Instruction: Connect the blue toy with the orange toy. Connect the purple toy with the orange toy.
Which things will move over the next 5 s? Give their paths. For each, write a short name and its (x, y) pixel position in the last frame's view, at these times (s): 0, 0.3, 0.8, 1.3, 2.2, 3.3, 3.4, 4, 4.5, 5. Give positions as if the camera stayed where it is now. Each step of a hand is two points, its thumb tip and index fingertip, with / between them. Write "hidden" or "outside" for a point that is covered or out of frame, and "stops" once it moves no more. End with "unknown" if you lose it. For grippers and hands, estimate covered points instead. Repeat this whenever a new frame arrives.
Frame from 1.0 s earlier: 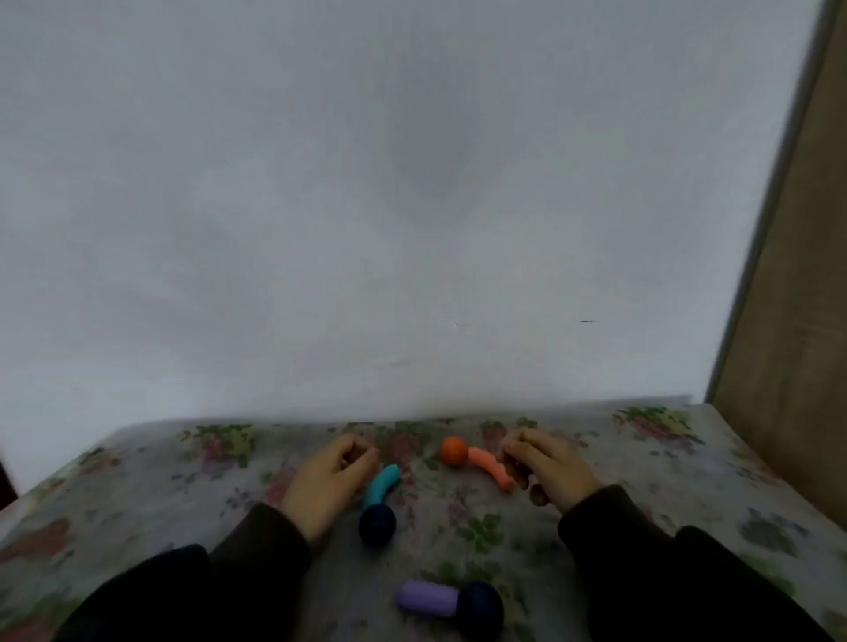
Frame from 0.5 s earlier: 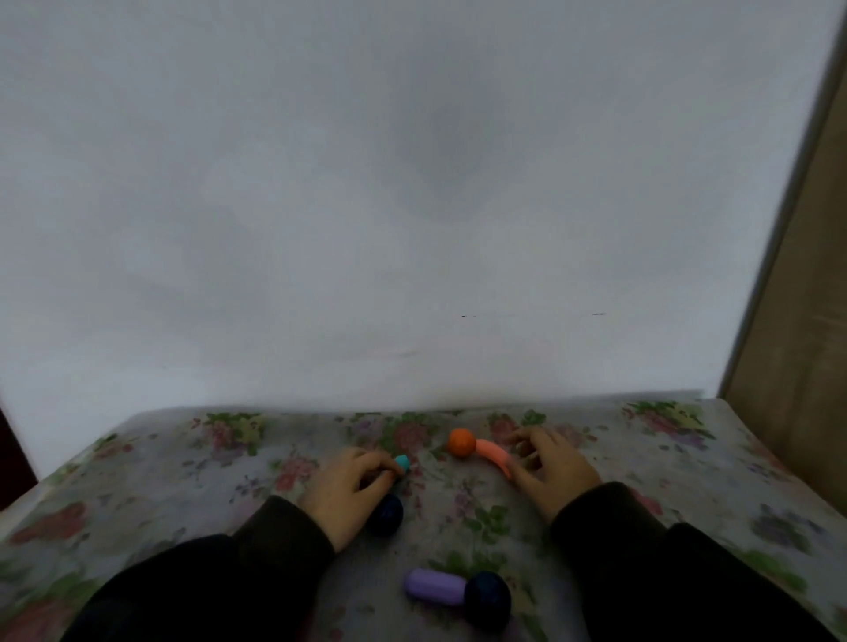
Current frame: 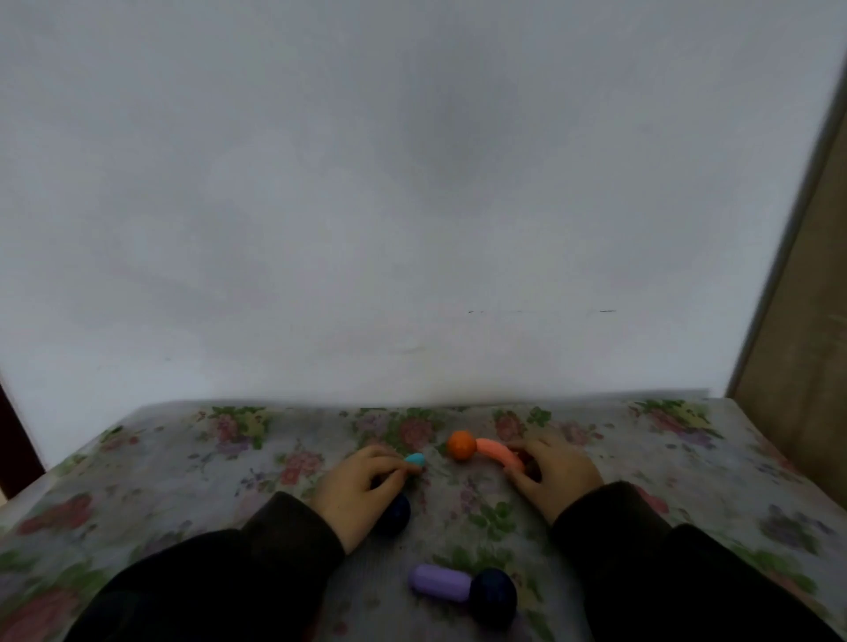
orange curved toy with orange ball: (487, 447) (477, 453) (466, 459) (468, 459) (468, 462) stops
purple toy with dark ball: (464, 588) (464, 588) (464, 588) (464, 588) (463, 542) (457, 523) stops
left hand: (403, 470)/(419, 466) (405, 469)/(421, 464) (405, 467)/(421, 461) (401, 461)/(419, 463) (389, 476)/(416, 464) (392, 479)/(420, 463) (392, 478)/(420, 465) (433, 495)/(429, 492) (449, 527)/(433, 507) (448, 526)/(431, 506)
right hand: (505, 462)/(503, 436) (493, 468)/(490, 441) (482, 472)/(482, 445) (481, 470)/(485, 446) (454, 557)/(467, 533) (449, 535)/(453, 508) (447, 536)/(454, 508) (502, 457)/(498, 448) (482, 473)/(494, 472) (475, 476)/(493, 469)

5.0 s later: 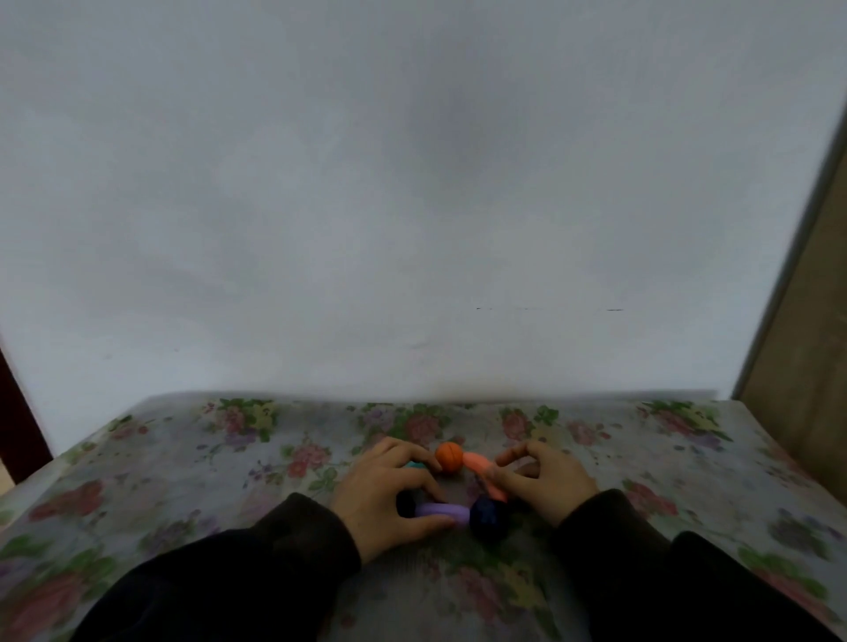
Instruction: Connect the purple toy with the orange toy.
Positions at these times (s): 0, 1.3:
left hand: (455, 518)/(438, 499) (410, 447)/(426, 471)
right hand: (481, 470)/(499, 464) (498, 448)/(498, 471)

